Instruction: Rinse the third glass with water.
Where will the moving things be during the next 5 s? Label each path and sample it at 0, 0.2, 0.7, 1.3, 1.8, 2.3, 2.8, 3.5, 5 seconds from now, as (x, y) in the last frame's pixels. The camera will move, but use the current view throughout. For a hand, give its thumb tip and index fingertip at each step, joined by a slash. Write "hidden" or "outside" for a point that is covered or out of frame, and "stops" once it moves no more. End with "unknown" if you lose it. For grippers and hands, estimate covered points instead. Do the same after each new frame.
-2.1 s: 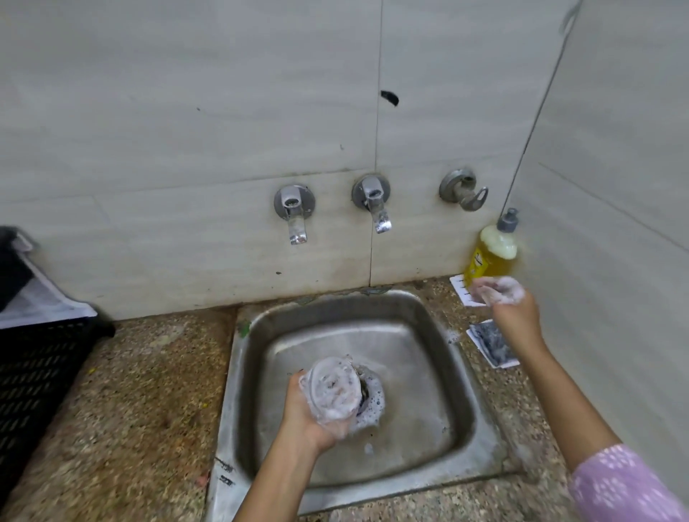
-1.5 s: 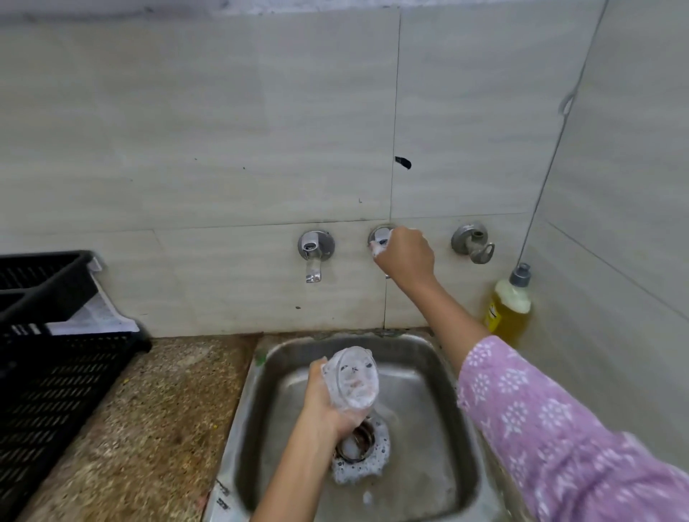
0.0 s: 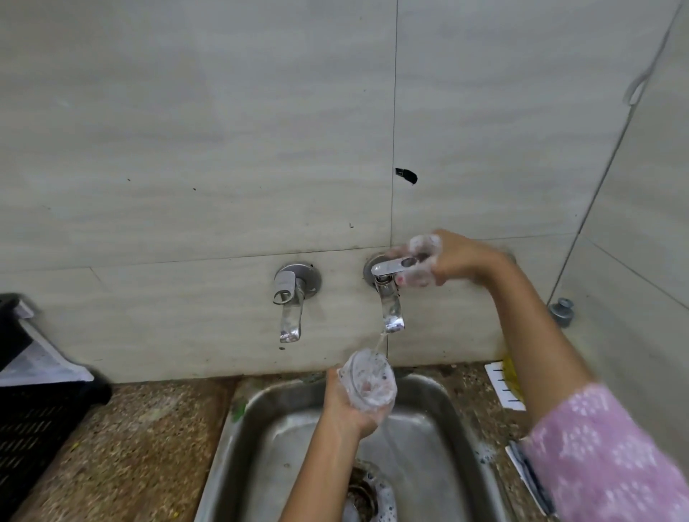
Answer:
clear glass cup with handle: (368, 381) (367, 380) (394, 367) (387, 380) (363, 361) (359, 367) (364, 365) (370, 375) (369, 369)
left hand: (367, 362)/(373, 358) (368, 357)/(367, 357) (410, 360)/(395, 344) (399, 353)/(393, 344) (341, 344)/(362, 352) (353, 343)/(368, 355) (339, 346)/(357, 350) (352, 338)/(358, 355) (358, 346)/(379, 359)
right hand: (395, 283)/(396, 269) (436, 324)/(434, 320) (417, 365)/(391, 350) (392, 372)/(377, 365) (375, 351)/(368, 349) (360, 358)/(357, 356) (379, 350)/(378, 360) (365, 358)/(355, 356) (371, 371)/(369, 369)

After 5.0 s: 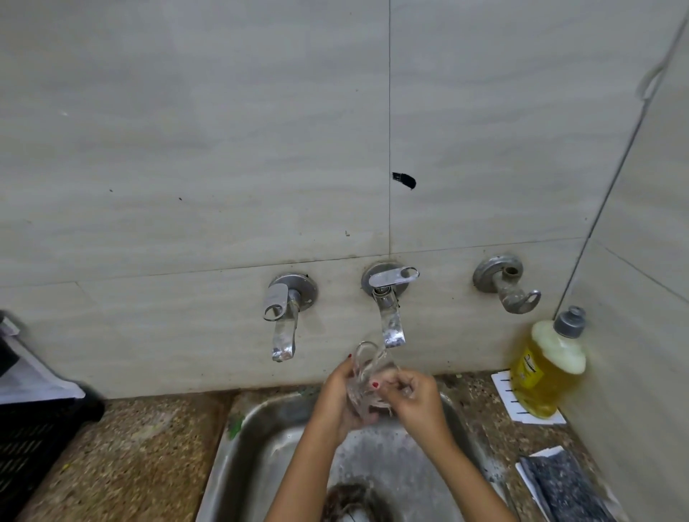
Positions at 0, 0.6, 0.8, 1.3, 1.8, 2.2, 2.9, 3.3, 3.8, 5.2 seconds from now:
clear glass cup with handle: (369, 384) (354, 382) (360, 392) (370, 379) (404, 404) (394, 394) (353, 386) (356, 402) (362, 387) (358, 384)
left hand: (358, 359)/(380, 372) (341, 357)/(371, 364) (358, 360)/(366, 365) (380, 368)/(373, 336) (438, 370)/(422, 372) (379, 340)/(379, 349) (346, 370)/(370, 365) (351, 382)/(376, 375) (353, 364)/(342, 364) (346, 355)/(354, 362)
right hand: (371, 386)/(369, 384) (363, 407)/(354, 404) (377, 418)/(345, 392) (376, 371)/(367, 359) (410, 364)/(380, 372) (408, 363)/(404, 391) (373, 354)/(362, 374) (388, 334)/(380, 350) (374, 371)/(355, 376) (351, 401)/(339, 385)

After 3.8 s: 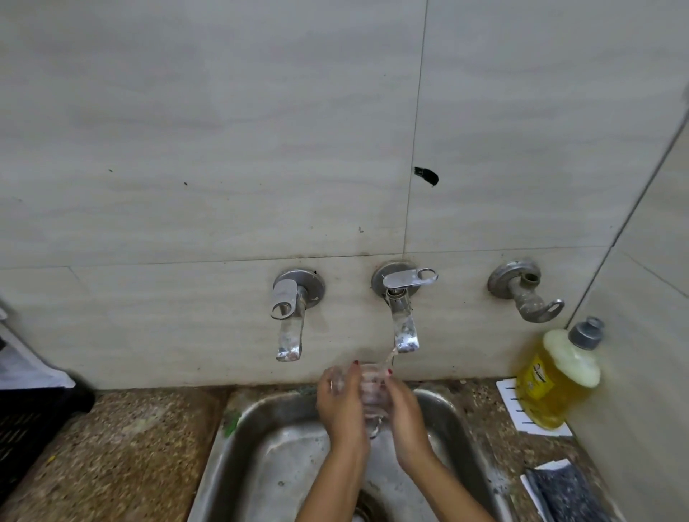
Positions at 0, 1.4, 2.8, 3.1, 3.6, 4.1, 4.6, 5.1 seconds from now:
clear glass cup with handle: (366, 391) (364, 388) (387, 384) (398, 398) (373, 396) (375, 385) (397, 378) (385, 394)
left hand: (358, 367)/(346, 365) (352, 357)/(359, 365) (391, 367)/(383, 369) (428, 427)/(418, 407) (351, 358)/(367, 375) (363, 351)/(382, 353) (420, 388)/(392, 404) (364, 375)/(389, 383)
right hand: (380, 375)/(360, 379) (358, 407)/(345, 389) (412, 358)/(380, 371) (409, 374)/(382, 380) (359, 402)/(374, 357) (366, 355)/(374, 346) (393, 379)/(376, 378) (369, 389)/(395, 348)

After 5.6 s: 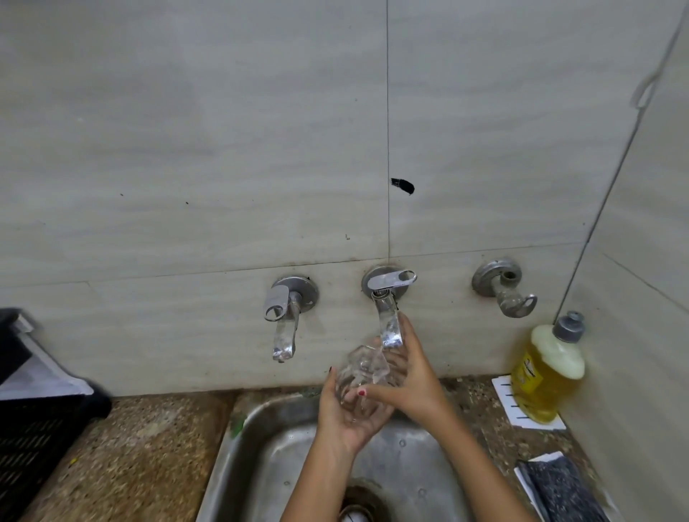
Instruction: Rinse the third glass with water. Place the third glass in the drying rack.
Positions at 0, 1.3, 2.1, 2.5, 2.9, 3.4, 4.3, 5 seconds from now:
clear glass cup with handle: (369, 377) (361, 459) outside outside outside hidden outside outside
left hand: (345, 359)/(374, 374) (347, 420)/(377, 436) (233, 502)/outside outside outside outside outside outside
right hand: (360, 393)/(394, 314) (397, 344)/(407, 326) (395, 321)/(382, 306) (334, 387)/(380, 331) outside outside outside outside

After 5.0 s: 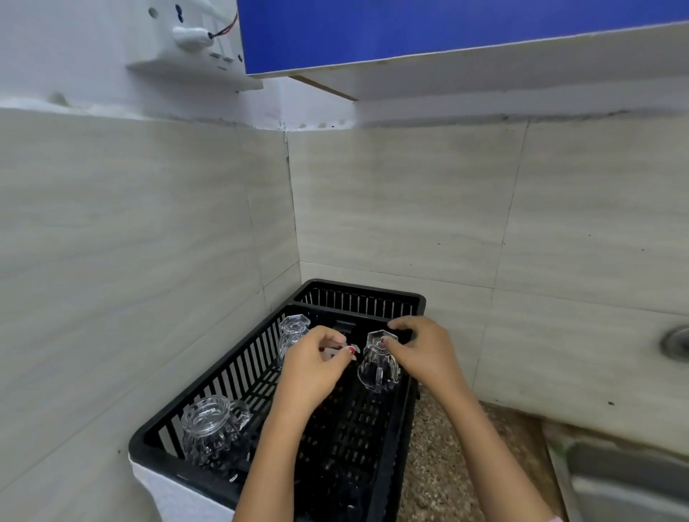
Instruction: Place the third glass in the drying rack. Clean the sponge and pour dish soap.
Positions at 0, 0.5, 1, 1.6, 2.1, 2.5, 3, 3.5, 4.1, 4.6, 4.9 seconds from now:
clear glass cup with handle: (379, 362) (438, 364) hidden hidden hidden hidden hidden hidden hidden hidden hidden
left hand: (349, 345)/(346, 339) (576, 368)/(579, 345) outside outside outside outside outside outside outside outside outside
right hand: (384, 336)/(387, 322) (656, 416)/(665, 396) outside outside outside outside outside outside outside outside outside

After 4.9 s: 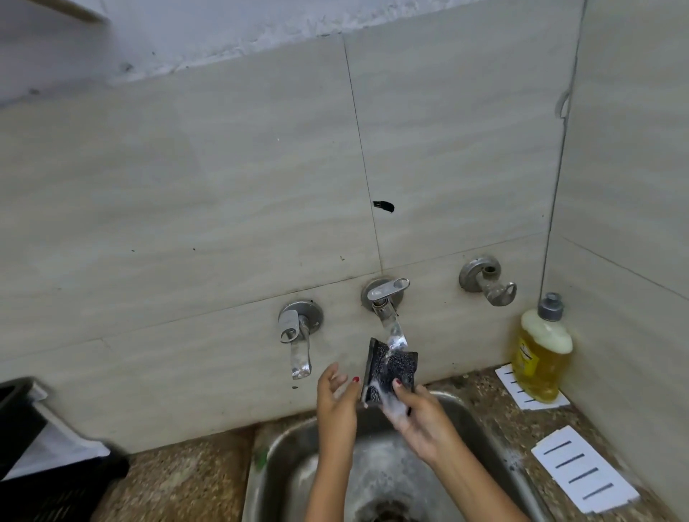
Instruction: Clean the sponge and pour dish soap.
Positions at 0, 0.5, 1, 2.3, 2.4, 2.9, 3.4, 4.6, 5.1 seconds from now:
dark scrub sponge: (390, 375) (386, 380) (394, 385) (410, 403) (409, 404) (400, 368) (382, 427) (385, 409) (352, 434)
left hand: (356, 378)/(342, 359) (365, 389)/(365, 379) (358, 395)/(358, 385) (398, 391)/(408, 388) (391, 390)/(406, 389) (374, 355)/(386, 347) (383, 423)/(376, 410) (381, 404)/(378, 388) (352, 442)/(353, 412)
right hand: (386, 386)/(389, 373) (382, 386)/(385, 366) (395, 386)/(389, 382) (413, 306)/(393, 267) (405, 304)/(387, 270) (396, 306)/(379, 274) (400, 307)/(379, 276) (391, 320)/(376, 311) (383, 318)/(372, 308)

